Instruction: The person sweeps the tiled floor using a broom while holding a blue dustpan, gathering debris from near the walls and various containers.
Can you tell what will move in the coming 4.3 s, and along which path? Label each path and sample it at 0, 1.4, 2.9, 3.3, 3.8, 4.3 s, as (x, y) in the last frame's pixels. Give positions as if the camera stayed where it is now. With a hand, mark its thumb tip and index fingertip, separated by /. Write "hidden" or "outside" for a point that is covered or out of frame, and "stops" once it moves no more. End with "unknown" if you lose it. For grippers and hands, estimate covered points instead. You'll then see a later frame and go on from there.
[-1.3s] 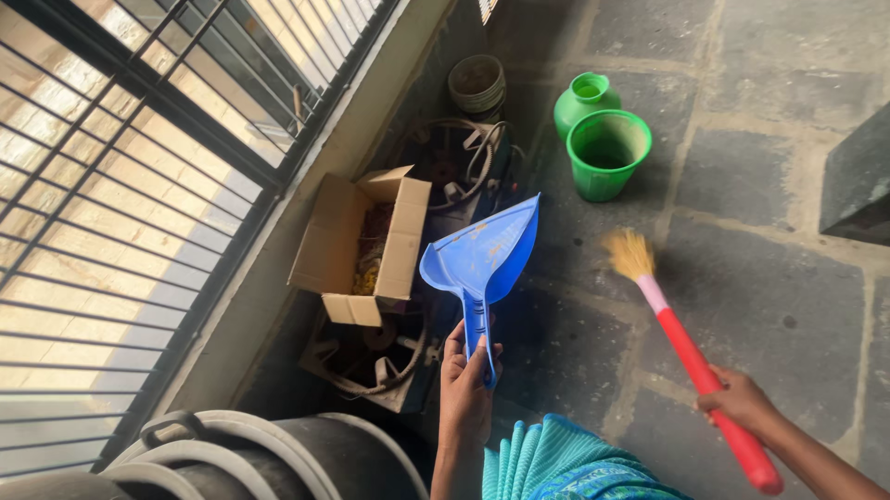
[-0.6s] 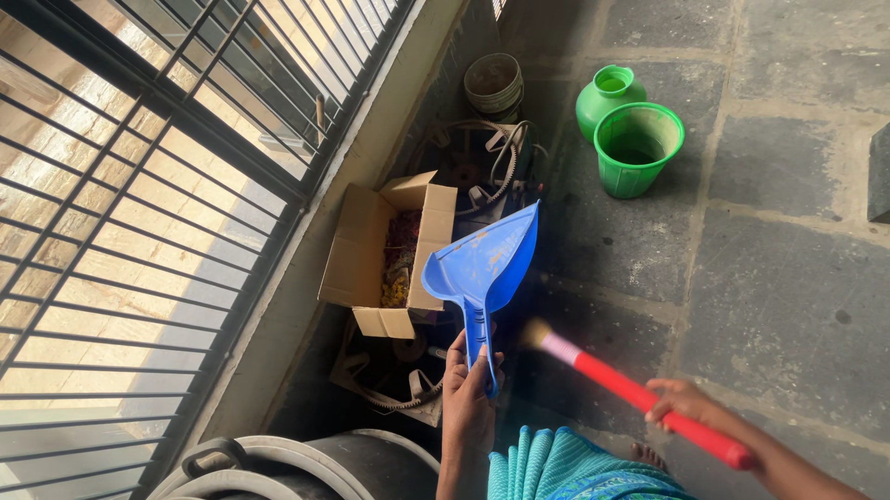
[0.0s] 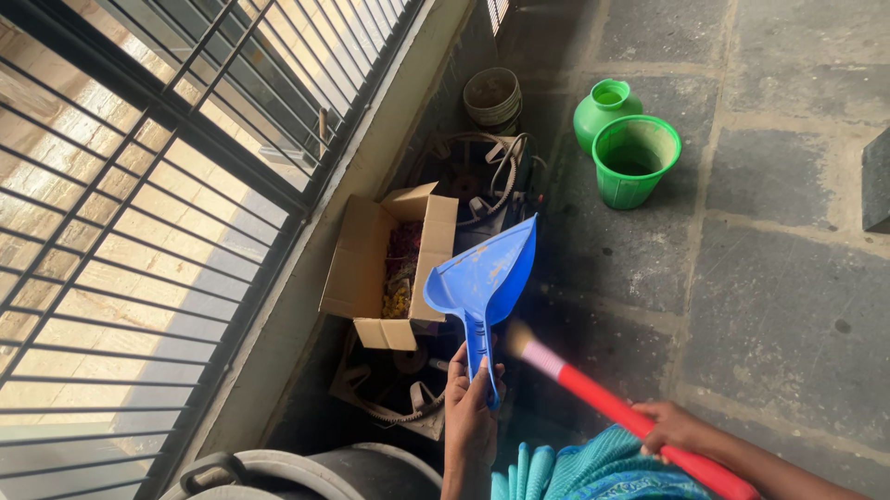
blue plastic dustpan: (478, 290) (528, 224) (600, 193) (618, 189) (604, 173) (574, 179)
grass broom with red handle: (573, 381) (662, 274) (744, 315) (749, 319) (834, 351) (728, 370)
left hand: (485, 363)/(477, 340) (541, 295)/(523, 280) (608, 259)/(591, 245) (623, 253)/(608, 238) (601, 234)/(590, 219) (567, 235)/(561, 221)
right hand: (639, 445)/(624, 406) (680, 324)/(681, 310) (810, 371)/(813, 348) (825, 403)/(817, 369) (829, 443)/(857, 430) (734, 419)/(742, 431)

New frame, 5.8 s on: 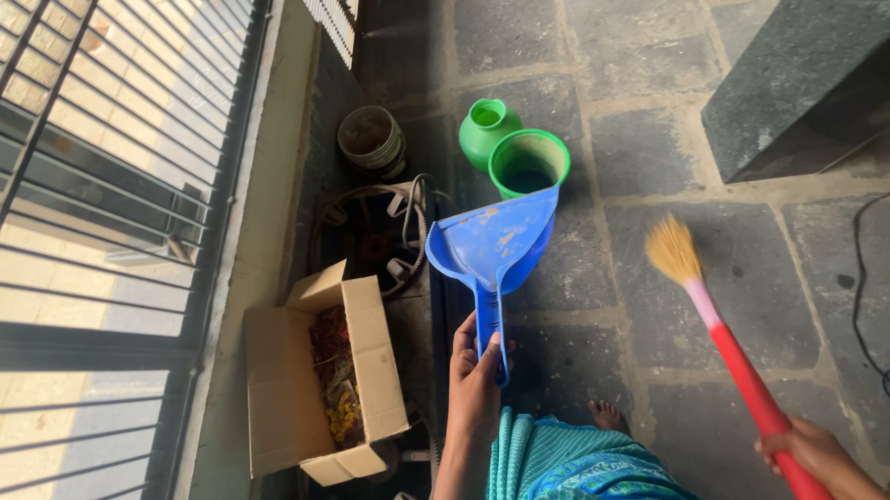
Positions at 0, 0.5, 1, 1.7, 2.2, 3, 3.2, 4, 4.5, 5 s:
blue plastic dustpan: (488, 262) (468, 267) (488, 266) (476, 269) (503, 265) (615, 243) (629, 242) (597, 223) (561, 206) (548, 205)
grass broom with red handle: (722, 336) (622, 321) (674, 323) (528, 287) (626, 309) (688, 331) (698, 355) (757, 407) (682, 284) (729, 414)
left hand: (498, 336)/(486, 312) (481, 344)/(467, 319) (499, 338)/(487, 313) (486, 345)/(472, 320) (517, 343)/(502, 317) (625, 325)/(605, 297) (643, 322)/(620, 294) (603, 299)/(588, 275) (564, 279)/(551, 257) (551, 274)/(541, 253)
right hand: (755, 441)/(756, 424) (639, 365)/(640, 370) (706, 415)/(703, 397) (589, 391)/(582, 344) (664, 362)/(657, 355) (763, 419)/(749, 382) (803, 442)/(783, 397) (804, 488)/(806, 481) (732, 375)/(729, 364) (752, 476)/(754, 471)

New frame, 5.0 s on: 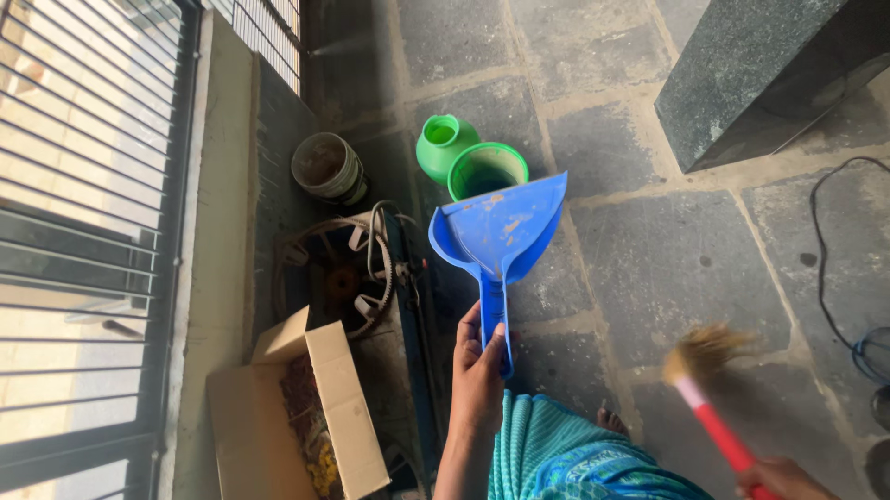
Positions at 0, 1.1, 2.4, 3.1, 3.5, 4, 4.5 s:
blue plastic dustpan: (494, 250) (645, 218) (619, 304) (642, 360) (681, 330) (731, 281) (749, 277)
grass broom with red handle: (706, 415) (784, 325) (790, 313) (778, 297) (719, 280) (744, 314) (735, 263)
left hand: (503, 326)/(492, 299) (656, 297)/(635, 273) (661, 394)/(626, 365) (701, 459)/(656, 422) (747, 422)/(695, 393) (802, 371)/(745, 344) (821, 364)/(763, 340)
right hand: (734, 478)/(736, 471) (833, 416)/(828, 385) (826, 388)/(814, 370) (837, 379)/(824, 355) (770, 324)/(765, 323) (881, 355)/(839, 333) (824, 311)/(790, 284)

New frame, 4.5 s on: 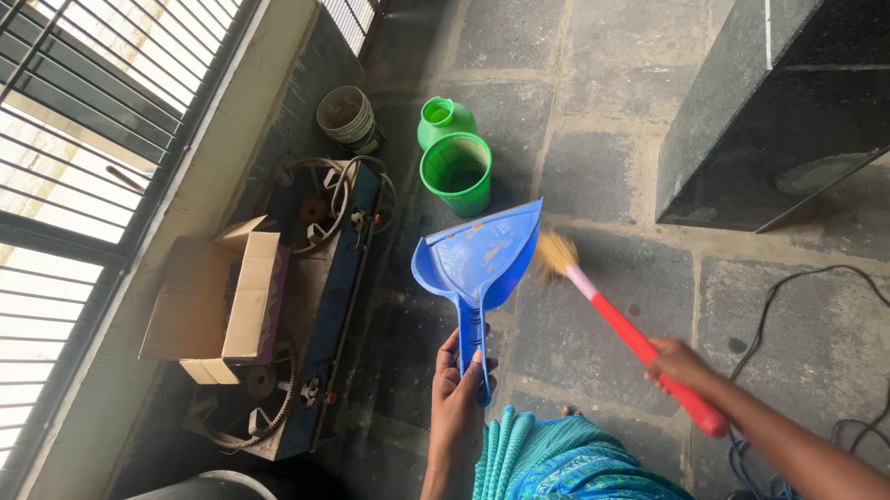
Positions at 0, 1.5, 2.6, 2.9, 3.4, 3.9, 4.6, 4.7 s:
blue plastic dustpan: (474, 276) (483, 230) (452, 191) (476, 177) (498, 158) (515, 152) (516, 139) (514, 133)
grass broom with red handle: (602, 306) (604, 330) (583, 249) (591, 224) (637, 256) (616, 249) (653, 228) (653, 243)
left hand: (481, 355)/(471, 330) (482, 301)/(475, 280) (459, 253)/(451, 237) (483, 240)/(473, 226) (507, 223)/(495, 209) (522, 216)/(510, 202) (519, 201)/(510, 188) (515, 193)/(507, 180)
right hand: (650, 374)/(644, 343) (633, 385)/(632, 388) (623, 294)/(621, 294) (638, 307)/(629, 284) (697, 298)/(691, 281) (697, 317)/(685, 284) (711, 313)/(712, 280) (727, 317)/(725, 287)

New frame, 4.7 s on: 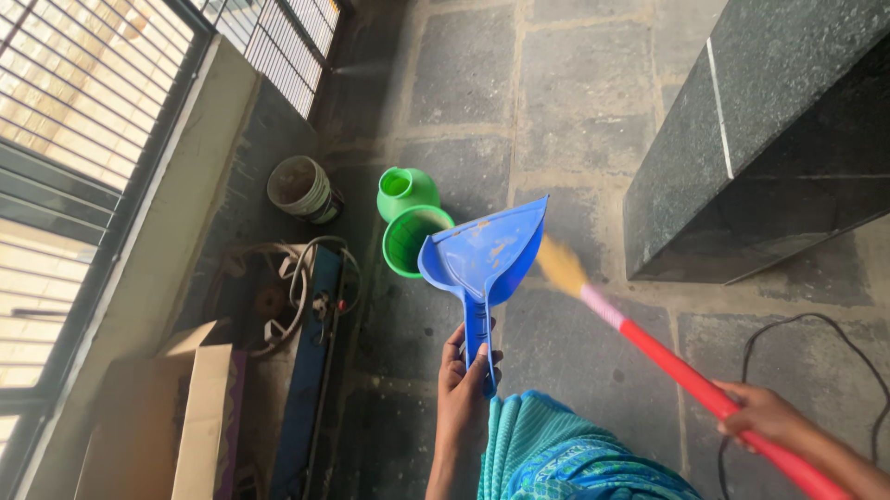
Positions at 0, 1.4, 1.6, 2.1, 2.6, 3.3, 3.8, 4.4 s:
blue plastic dustpan: (478, 272) (400, 239) (406, 234) (401, 236) (408, 214) (416, 209) (428, 195) (448, 180)
grass broom with red handle: (633, 332) (583, 316) (545, 292) (584, 303) (564, 249) (545, 252) (531, 252) (573, 255)
left hand: (486, 349)/(475, 322) (400, 307)/(397, 287) (402, 300)/(400, 282) (401, 300)/(398, 282) (417, 284)/(408, 266) (435, 277)/(421, 262) (445, 260)/(433, 247) (461, 247)/(450, 232)
right hand: (718, 421)/(711, 379) (579, 358)/(585, 358) (557, 330)/(557, 334) (590, 346)/(594, 348) (591, 321)/(596, 306) (582, 304)/(577, 286) (577, 282)/(571, 274) (633, 309)/(628, 286)

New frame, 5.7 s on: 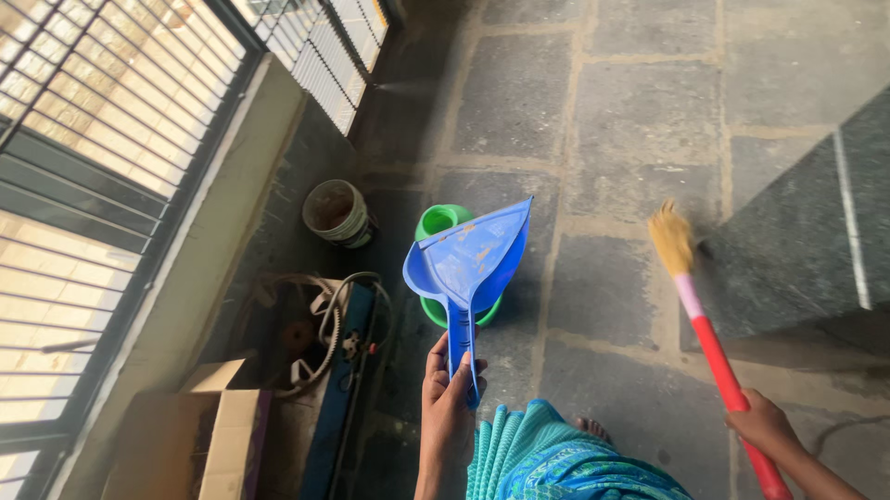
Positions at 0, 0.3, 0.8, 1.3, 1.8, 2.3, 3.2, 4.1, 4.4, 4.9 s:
blue plastic dustpan: (464, 275) (403, 289) (316, 331) (261, 371) (243, 354) (261, 317) (280, 280) (289, 258) (287, 248) (316, 217)
grass broom with red handle: (702, 328) (632, 360) (595, 344) (456, 345) (419, 273) (348, 247) (418, 240) (444, 188) (476, 205) (531, 254)
left hand: (469, 357)/(459, 331) (413, 369)/(405, 345) (338, 412)/(331, 387) (296, 447)/(283, 425) (280, 420)/(268, 406) (298, 375)/(286, 366) (314, 335)/(300, 328) (306, 319)/(297, 312) (301, 310)/(294, 301) (317, 285)/(315, 269)
right hand: (723, 414)/(729, 396) (640, 402)/(644, 401) (606, 393)/(609, 387) (486, 336)/(488, 343) (458, 289)/(458, 292) (389, 250)/(390, 254) (453, 282)/(455, 264) (473, 185)/(462, 195) (496, 246)/(491, 235) (557, 314)/(568, 288)

